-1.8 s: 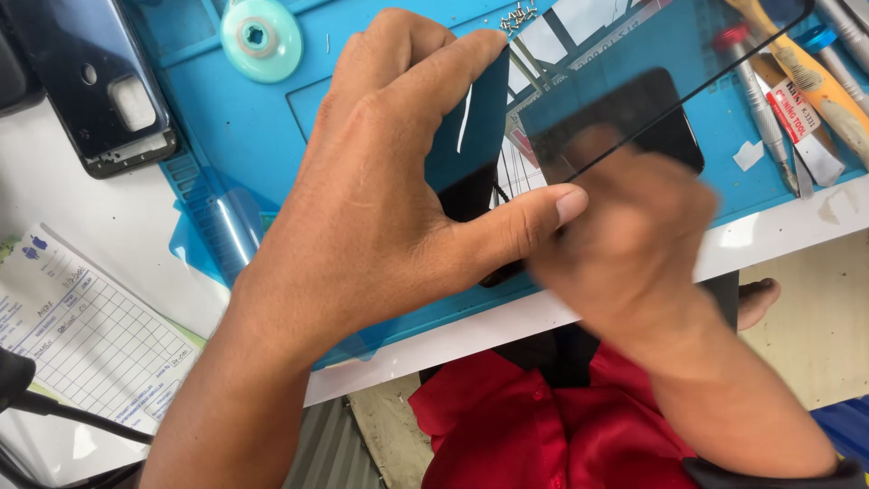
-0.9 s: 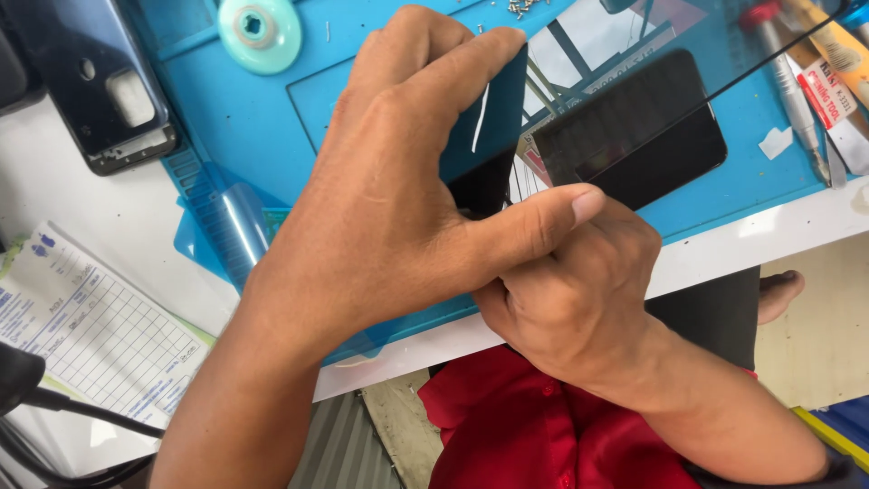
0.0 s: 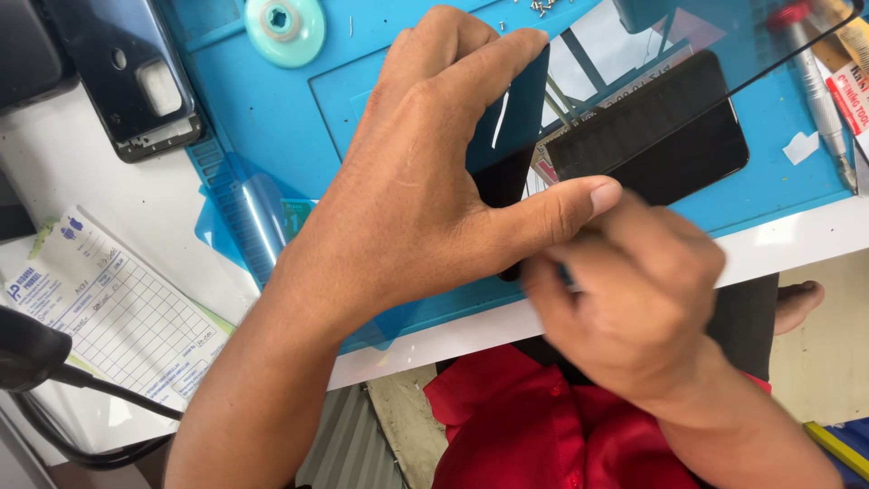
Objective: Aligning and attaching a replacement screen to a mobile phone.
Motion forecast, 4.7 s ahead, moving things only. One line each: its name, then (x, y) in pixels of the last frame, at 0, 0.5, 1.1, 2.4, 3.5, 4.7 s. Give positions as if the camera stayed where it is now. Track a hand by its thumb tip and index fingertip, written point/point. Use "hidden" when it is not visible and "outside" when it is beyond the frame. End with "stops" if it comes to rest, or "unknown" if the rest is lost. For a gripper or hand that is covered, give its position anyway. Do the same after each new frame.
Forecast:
black-edged glass screen protector: (682, 75) (687, 68) (671, 52) (684, 74) (664, 66) (667, 65)
small folded white wipe: (663, 114) (619, 139) hidden hidden (681, 77) (619, 163)
left hand: (609, 189)/(549, 48) (613, 188)/(561, 35) (605, 182)/(538, 42) (606, 196)/(553, 38) (600, 185)/(540, 57) (600, 191)/(545, 57)
right hand: (549, 225)/(548, 249) (644, 146)/(637, 154) (550, 225)/(547, 252) (528, 217)/(554, 248) (704, 81)/(714, 120) (645, 163)/(630, 166)

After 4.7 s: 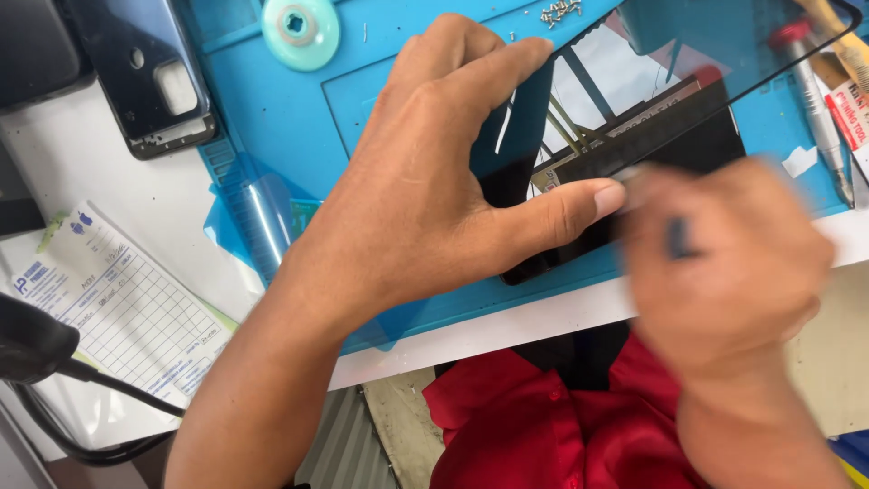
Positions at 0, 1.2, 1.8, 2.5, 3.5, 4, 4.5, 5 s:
black-edged glass screen protector: (682, 82) (697, 110) (697, 116) (700, 124) (706, 121) stops
small folded white wipe: (626, 174) hidden (758, 157) hidden hidden (760, 148) (733, 154) (704, 161)
left hand: (614, 200)/(562, 70) (625, 209)/(579, 68) (634, 221)/(577, 79) (640, 223)/(593, 95) (636, 218)/(593, 105) (645, 225)/(603, 104) (640, 226)/(601, 93) (645, 223)/(599, 108)
right hand: (652, 175)/(637, 177) (542, 245)/(533, 269) (776, 163)/(764, 166) (580, 224)/(603, 261) (537, 256)/(531, 284) (775, 142)/(773, 141) (543, 272)/(534, 282) (716, 158)/(716, 156)

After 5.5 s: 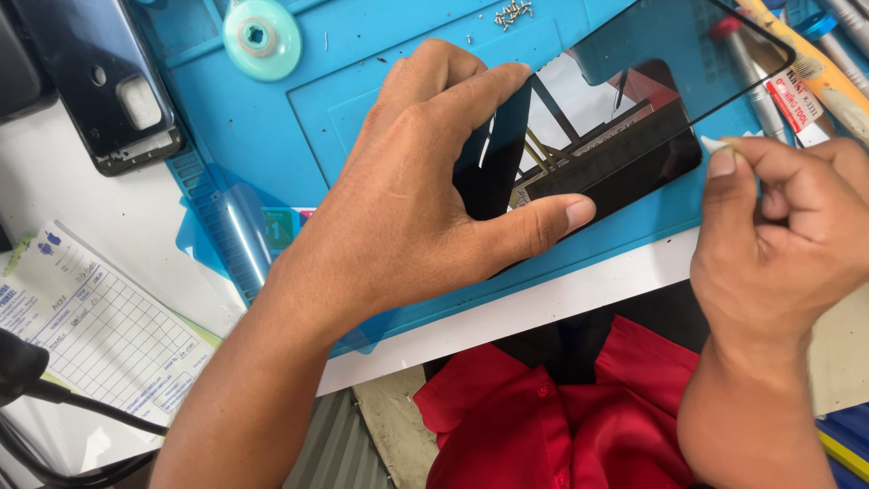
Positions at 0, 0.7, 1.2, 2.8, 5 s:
black-edged glass screen protector: (641, 107) (636, 112) (631, 119) (609, 158) (550, 185)
small folded white wipe: (711, 144) (717, 154) (721, 160) (717, 203) (717, 203)
left hand: (585, 211)/(541, 96) (583, 213)/(532, 93) (578, 217)/(528, 90) (583, 252)/(551, 117) (501, 279)/(419, 185)
right hand: (738, 145)/(728, 148) (520, 263)/(515, 274) (736, 169)/(738, 163) (702, 193)/(653, 37) unknown

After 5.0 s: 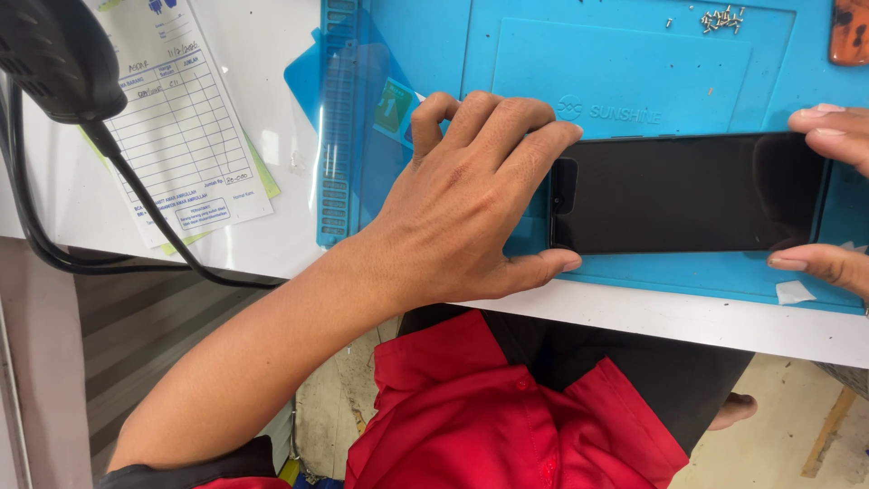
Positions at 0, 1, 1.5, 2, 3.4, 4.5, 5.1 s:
left hand: (574, 263)/(565, 133) (556, 277)/(563, 138) (553, 279)/(560, 121) (569, 264)/(569, 139) (587, 253)/(586, 139) (582, 254)/(584, 140) (577, 258)/(584, 144)

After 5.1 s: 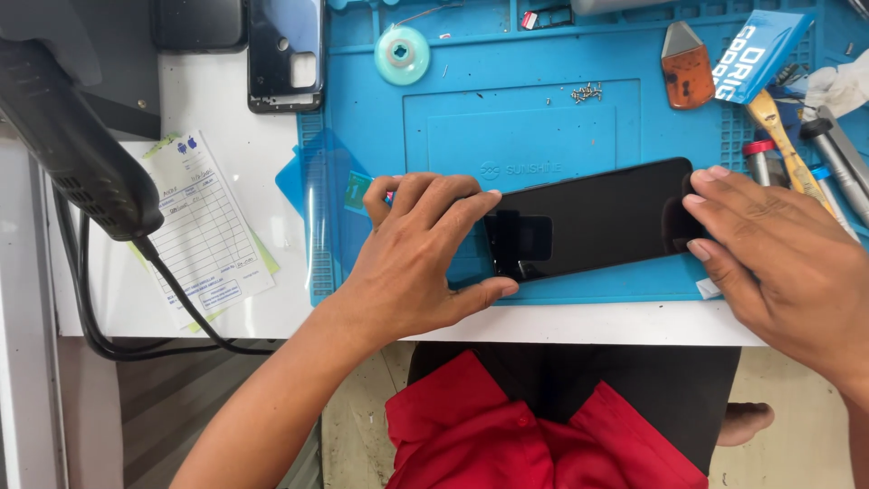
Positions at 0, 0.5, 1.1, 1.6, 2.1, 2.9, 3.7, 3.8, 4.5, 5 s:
black-edged glass screen protector: (592, 219) (589, 222) (593, 220) (593, 221) (595, 220) (617, 226) (622, 232) (622, 232) (602, 216) (600, 219)
black smartphone: (592, 220) (591, 222) (594, 220) (598, 221) (601, 220) (612, 229) (616, 233) (616, 234) (596, 219) (596, 221)
left hand: (516, 288)/(497, 200) (514, 289)/(496, 199) (515, 291)/(495, 196) (515, 299)/(468, 190) (515, 298)/(474, 180) (513, 282)/(513, 214) (516, 285)/(514, 222) (515, 284)/(513, 221) (519, 289)/(507, 186) (519, 289)/(505, 187)
right hand: (697, 239)/(689, 197) (689, 246)/(692, 185) (681, 247)/(695, 167) (681, 235)/(698, 161) (677, 237)/(706, 163) (729, 223)/(746, 168) (726, 240)/(753, 192) (725, 241)/(752, 192) (709, 275)/(689, 164) (712, 272)/(688, 166)

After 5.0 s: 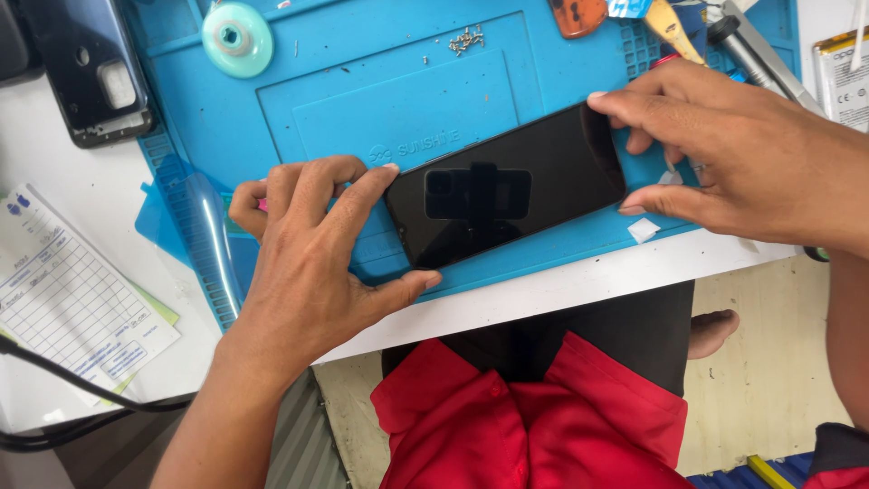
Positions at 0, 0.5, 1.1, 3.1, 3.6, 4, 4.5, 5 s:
left hand: (440, 279)/(392, 173) (440, 278)/(388, 171) (440, 277)/(391, 171) (572, 286)/(540, 198) (626, 267)/(606, 174) (486, 286)/(474, 77) (416, 211)/(412, 170) (394, 168)/(396, 162)
right hand: (642, 211)/(594, 100) (643, 201)/(596, 114) (637, 202)/(606, 144) unknown

